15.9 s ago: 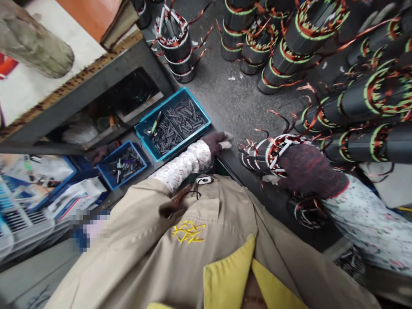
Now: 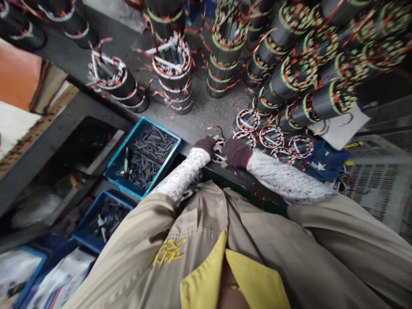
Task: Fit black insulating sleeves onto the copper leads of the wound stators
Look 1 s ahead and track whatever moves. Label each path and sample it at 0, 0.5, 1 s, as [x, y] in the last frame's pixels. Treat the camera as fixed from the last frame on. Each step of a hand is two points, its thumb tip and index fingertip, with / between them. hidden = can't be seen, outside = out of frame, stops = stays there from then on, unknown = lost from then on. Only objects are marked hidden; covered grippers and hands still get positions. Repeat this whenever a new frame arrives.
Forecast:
left hand: [215, 149]/[217, 139] [214, 165]/[214, 156] [217, 165]/[218, 156]

